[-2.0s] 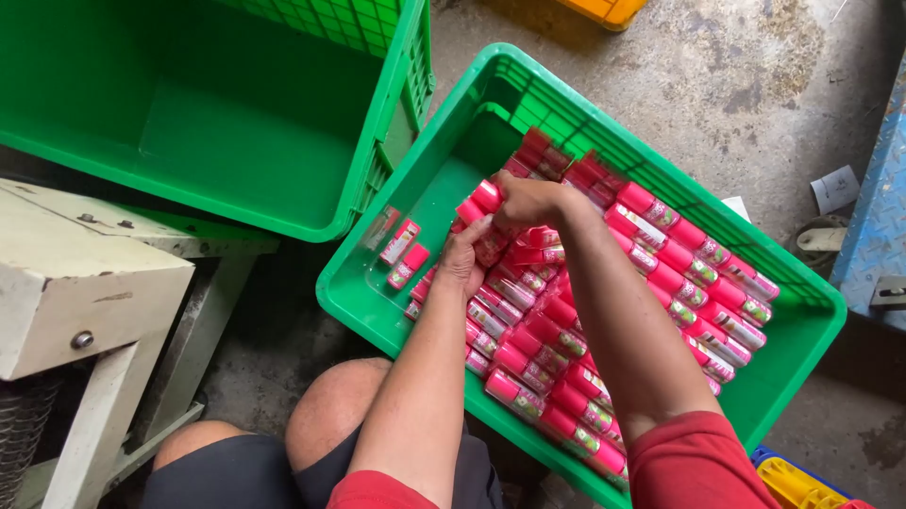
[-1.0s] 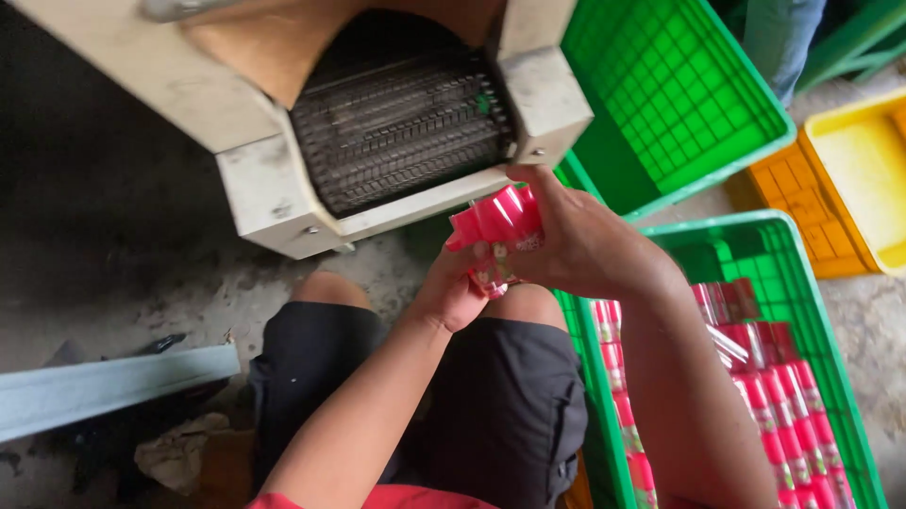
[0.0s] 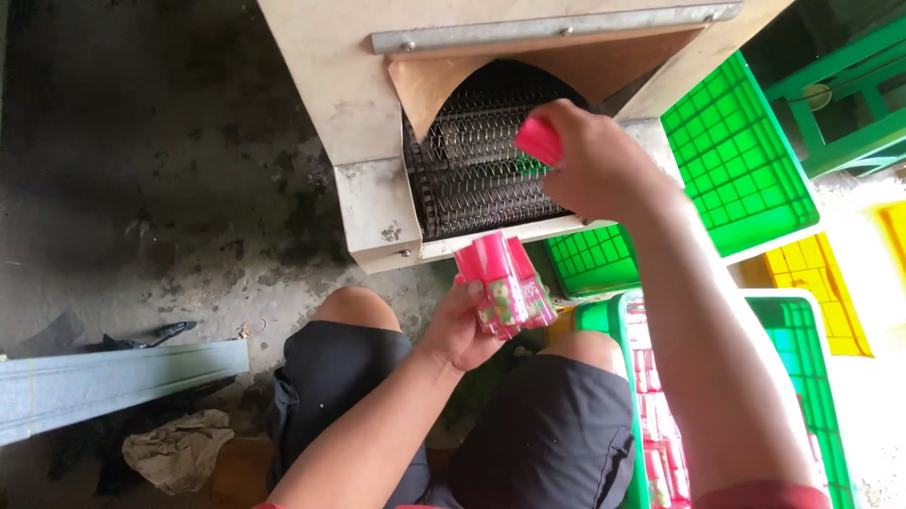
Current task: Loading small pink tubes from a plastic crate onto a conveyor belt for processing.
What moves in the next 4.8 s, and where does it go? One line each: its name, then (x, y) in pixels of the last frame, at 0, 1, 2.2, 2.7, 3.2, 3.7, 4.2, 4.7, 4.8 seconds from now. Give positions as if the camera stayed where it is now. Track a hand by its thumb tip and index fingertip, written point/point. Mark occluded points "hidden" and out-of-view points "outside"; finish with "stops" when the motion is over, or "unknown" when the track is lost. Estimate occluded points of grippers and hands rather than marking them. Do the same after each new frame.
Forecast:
bunch of pink tubes: (504, 286) (502, 275) (492, 266) (490, 262) (480, 262) (484, 265) (487, 267) (478, 269) (480, 268)
pink tube: (541, 141) (539, 71) hidden hidden hidden hidden hidden hidden hidden
pink tube: hidden (488, 153) (480, 73) hidden hidden hidden hidden hidden hidden
pink tube: hidden hidden (540, 173) (535, 128) (524, 73) hidden hidden hidden hidden
pink tube: hidden hidden hidden hidden (520, 209) (469, 147) (486, 73) stops
pink tube: hidden hidden hidden hidden hidden hidden (521, 241) (536, 152) (528, 143)
left hand: (480, 286)/(499, 259) (478, 277)/(497, 254) (479, 260)/(486, 240) (479, 254)/(485, 234) (485, 246)/(489, 226) (467, 238)/(482, 229) (481, 246)/(492, 232) (483, 249)/(481, 242) (486, 248)/(481, 241)
right hand: (560, 191)/(531, 129) (487, 182)/(499, 146) (555, 206)/(542, 135) (539, 175)/(543, 141) (518, 258)/(499, 196) (484, 175)/(469, 143) (517, 279)/(509, 208) (530, 187)/(523, 128) (543, 172)/(525, 124)

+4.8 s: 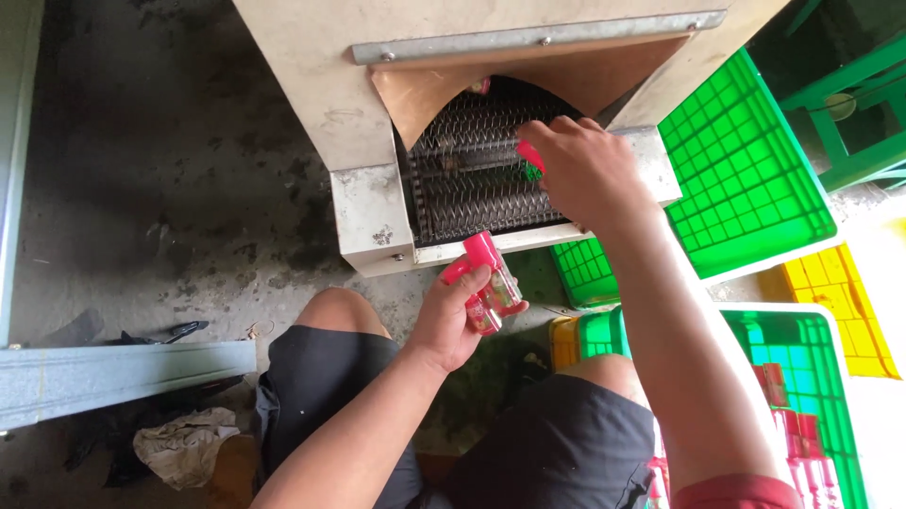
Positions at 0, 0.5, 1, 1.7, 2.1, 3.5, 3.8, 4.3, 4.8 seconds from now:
bunch of pink tubes: (481, 281) (482, 277) (486, 278) (489, 261) (526, 171) hidden hidden hidden hidden
pink tube: (532, 156) (550, 121) (550, 121) hidden hidden hidden hidden hidden hidden
pink tube: hidden hidden (502, 204) (483, 116) (483, 116) hidden hidden hidden hidden
left hand: (487, 262)/(484, 254) (499, 257)/(497, 246) (490, 266)/(485, 240) (488, 268)/(463, 232) (493, 276)/(465, 241) (680, 407)/(653, 388) (692, 399)/(673, 393) (681, 388)/(681, 396) (691, 373)/(668, 379)
right hand: (547, 184)/(529, 136) (521, 293)/(506, 218) (505, 240)/(495, 178) (490, 304)/(492, 232) (550, 198)/(543, 165) (719, 373)/(721, 379) (713, 372)/(712, 375) (694, 390)/(703, 380) (680, 402)/(687, 378)

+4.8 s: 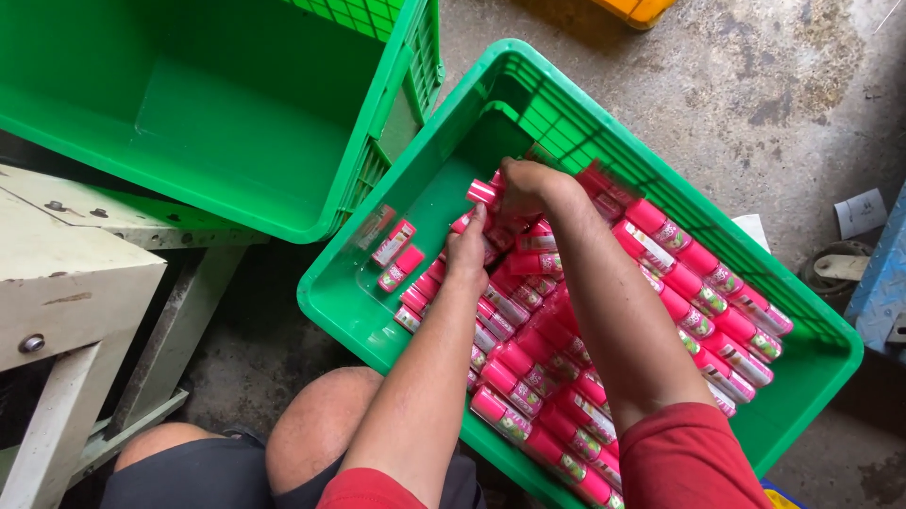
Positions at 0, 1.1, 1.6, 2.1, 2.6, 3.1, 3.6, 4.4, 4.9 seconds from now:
bunch of pink tubes: (491, 209) (240, 307) outside outside outside outside outside outside outside
left hand: (483, 204)/(484, 217) (233, 318)/(248, 267) outside outside outside outside outside outside outside
right hand: (509, 230)/(510, 186) (246, 371)/(236, 205) outside outside outside outside outside outside outside

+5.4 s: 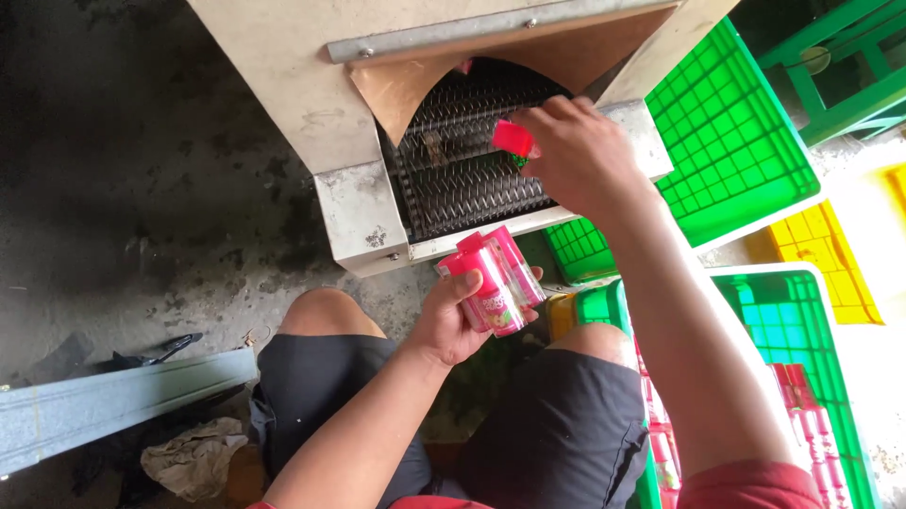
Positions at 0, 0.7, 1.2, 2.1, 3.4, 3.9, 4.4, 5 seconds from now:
bunch of pink tubes: (494, 280) (481, 279) (479, 275) (480, 277) (477, 267) (476, 257) (460, 159) hidden
pink tube: (518, 140) (499, 82) hidden hidden hidden hidden hidden hidden
pink tube: hidden (505, 162) (465, 143) hidden hidden hidden hidden hidden
left hand: (476, 270)/(496, 245) (483, 256)/(483, 249) (470, 246)/(474, 241) (484, 261)/(470, 227) (474, 266)/(465, 227) (477, 262)/(448, 238) (496, 276)/(483, 252) (656, 339)/(658, 315)
right hand: (529, 175)/(521, 122) (508, 198)/(505, 128) (476, 212)/(471, 168) (542, 159)/(506, 116) (513, 223)/(506, 181) (482, 295)/(479, 243) (489, 171)/(481, 160) (728, 346)/(727, 330)

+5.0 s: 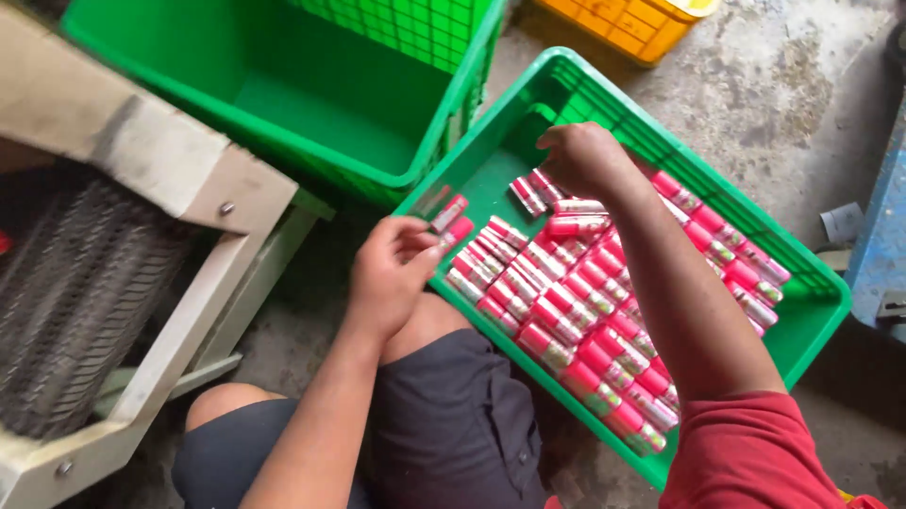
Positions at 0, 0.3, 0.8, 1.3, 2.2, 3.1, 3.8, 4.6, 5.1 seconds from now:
bunch of pink tubes: (541, 191) (542, 208) (533, 191) (533, 206) (358, 220) (68, 478) outside (98, 455) (89, 448)
pink tube: hidden hidden hidden hidden hidden hidden (43, 435) outside outside
left hand: (436, 253)/(423, 227) (521, 217)/(501, 214) (541, 187)/(511, 203) (531, 197)/(527, 204) (346, 229)/(363, 205) (37, 498)/(74, 416) outside/(27, 428) (58, 449)/(102, 390) (57, 437)/(102, 382)
right hand: (548, 168)/(541, 151) (554, 181)/(560, 183) (556, 170)/(552, 183) (544, 213)/(548, 211) (389, 228)/(356, 158) (78, 297)/(14, 258) (76, 480)/outside outside (113, 424)/(8, 369)

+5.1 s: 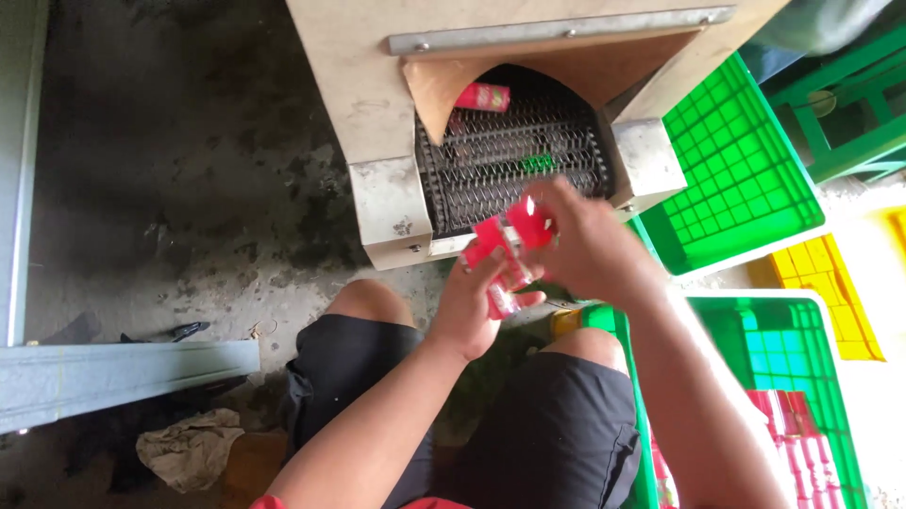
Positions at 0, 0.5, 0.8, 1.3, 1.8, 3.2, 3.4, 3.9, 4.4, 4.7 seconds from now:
bunch of pink tubes: (494, 266) (490, 271) (492, 264) (504, 278) (514, 271) hidden hidden hidden hidden hidden
pink tube: (532, 223) (532, 145) (554, 119) (554, 119) hidden hidden hidden hidden hidden hidden
pink tube: hidden hidden hidden (513, 175) (485, 159) hidden hidden hidden hidden hidden
left hand: (500, 245)/(505, 237) (490, 259)/(490, 249) (502, 251)/(500, 242) (509, 266)/(497, 256) (514, 266)/(490, 239) (732, 421)/(716, 393) (722, 435)/(691, 403) (702, 429)/(675, 420) (707, 426)/(688, 425) (719, 429)/(689, 423)
right hand: (528, 268)/(528, 194) (542, 161)/(530, 129) (514, 279)/(506, 198) (543, 188)/(529, 149) (514, 191)/(518, 170) (696, 433)/(712, 401) (681, 417)/(688, 396) (723, 420)/(750, 412) (699, 410)/(738, 400) (700, 411)/(730, 400)

